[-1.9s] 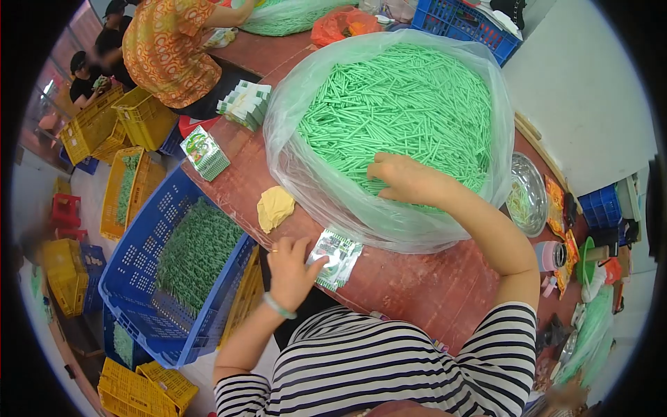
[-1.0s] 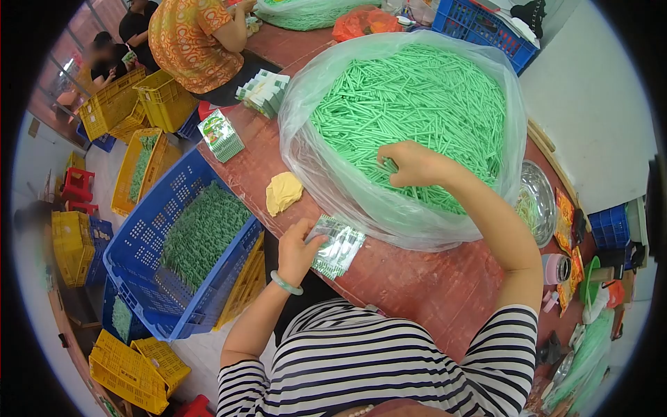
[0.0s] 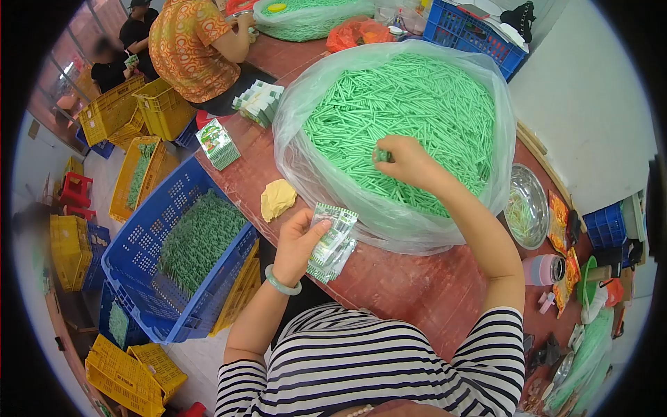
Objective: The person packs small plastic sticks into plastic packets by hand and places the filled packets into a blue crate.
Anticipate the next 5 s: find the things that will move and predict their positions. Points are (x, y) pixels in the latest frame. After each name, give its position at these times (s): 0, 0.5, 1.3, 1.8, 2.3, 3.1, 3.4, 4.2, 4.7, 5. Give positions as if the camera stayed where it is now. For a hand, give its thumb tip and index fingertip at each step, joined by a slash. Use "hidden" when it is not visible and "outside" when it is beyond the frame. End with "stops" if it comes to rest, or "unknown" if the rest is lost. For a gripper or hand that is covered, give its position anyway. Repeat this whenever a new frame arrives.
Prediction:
green and white plastic packet: (332, 230) (338, 235) (374, 205) (389, 198) (419, 189) (416, 189) (419, 192) (425, 160) (397, 170) (255, 197)
bunch of green plastic sticks: (384, 156) (399, 156) (424, 156) (441, 156) (448, 149) (455, 159) (454, 163) (423, 165) hidden hidden
left hand: (328, 223)/(329, 221) (331, 228)/(334, 226) (369, 194)/(371, 193) (384, 186)/(388, 187) (414, 178)/(419, 179) (407, 178)/(411, 176) (413, 179)/(417, 177) (410, 135)/(419, 135) (406, 189)/(404, 178) (259, 208)/(254, 199)
right hand: (380, 165)/(378, 157) (374, 168)/(367, 160) (412, 162)/(414, 154) (422, 163)/(424, 154) (430, 153)/(430, 146) (438, 168)/(438, 161) (436, 172)/(435, 163) (433, 151)/(431, 116) (407, 168)/(405, 162) (345, 197)/(337, 188)

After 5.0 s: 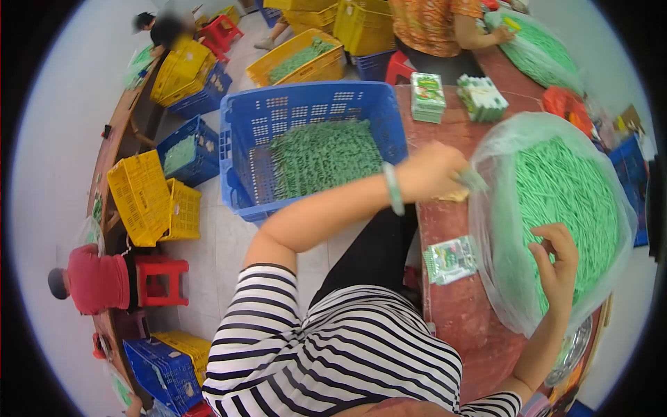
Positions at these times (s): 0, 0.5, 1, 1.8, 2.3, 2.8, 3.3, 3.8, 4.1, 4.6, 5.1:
left hand: (464, 191)/(463, 180) (260, 132)/(260, 135) (270, 140)/(271, 142) (279, 143)/(280, 140) (271, 139)/(271, 136) (286, 185)/(281, 194) (289, 190)/(283, 202) (275, 187)/(274, 185) (344, 143)/(339, 140) (458, 257)/(456, 239) (452, 260)/(454, 245)
right hand: (534, 246)/(537, 235) (536, 220)/(536, 214) (531, 216)/(531, 208) (529, 223)/(528, 215) (535, 231)/(536, 223) (544, 246)/(545, 236) (540, 242)/(541, 233) (549, 246)/(550, 236) (568, 250)/(570, 240) (552, 212)/(558, 214) (557, 222)/(558, 211)

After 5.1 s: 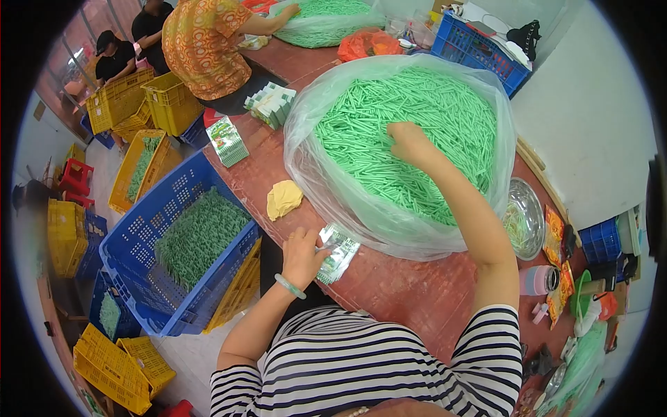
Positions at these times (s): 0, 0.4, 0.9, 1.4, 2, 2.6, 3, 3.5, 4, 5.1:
green and white plastic packet: (337, 251) (336, 250) (327, 246) (337, 225) (390, 199) (404, 205) (418, 194) (428, 171) (416, 166) (399, 160)
bunch of green plastic sticks: hidden hidden hidden (429, 137) (447, 142) (437, 162) (450, 158) (440, 159) (419, 169) (401, 166)
left hand: (327, 254)/(317, 242) (324, 250)/(323, 240) (305, 244)/(307, 238) (335, 216)/(339, 212) (386, 188)/(384, 190) (404, 190)/(409, 188) (414, 163)/(425, 170) (423, 147)/(433, 155) (416, 142)/(424, 147) (395, 152)/(408, 154)
right hand: (399, 146)/(394, 137) (404, 147)/(396, 136) (401, 145)/(400, 136) (417, 147)/(417, 143) (436, 142)/(436, 140) (420, 177)/(420, 171) (432, 172)/(433, 166) (438, 150)/(438, 132) (433, 151)/(431, 137) (450, 148)/(450, 133)

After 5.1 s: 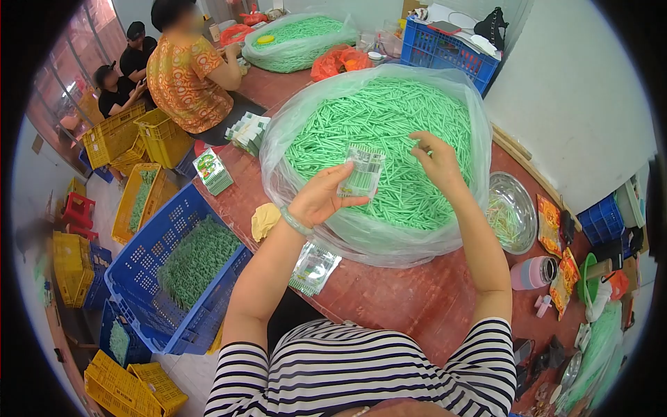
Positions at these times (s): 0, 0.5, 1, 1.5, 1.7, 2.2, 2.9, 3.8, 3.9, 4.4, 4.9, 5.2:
green and white plastic packet: (362, 172) (313, 199) (158, 268) hidden hidden hidden hidden hidden hidden hidden hidden hidden
green and white plastic packet: (315, 268) (315, 268) (315, 268) (315, 268) (315, 268) (315, 268) (318, 266) (316, 266) (315, 265) (304, 258) (318, 255) (316, 246)
left hand: (353, 165)/(367, 165) (323, 210)/(328, 199) (159, 277)/(162, 273) (214, 342)/(216, 343) (214, 346)/(213, 350) (290, 263)/(283, 255) (307, 265)/(301, 256) (300, 262)/(300, 260) (297, 260)/(298, 259) (295, 254)/(305, 244) (312, 249)/(322, 240) (310, 239)/(319, 230)
right hand: (414, 153)/(412, 138) (333, 201)/(319, 183) (318, 194)/(302, 180) (352, 165)/(343, 153) (344, 168)/(333, 154) (371, 163)/(364, 154) (345, 172)/(346, 164) (363, 177)/(359, 168) (364, 176)/(361, 169) (369, 173)/(359, 163) (367, 178)/(358, 165) (375, 166)/(373, 161)

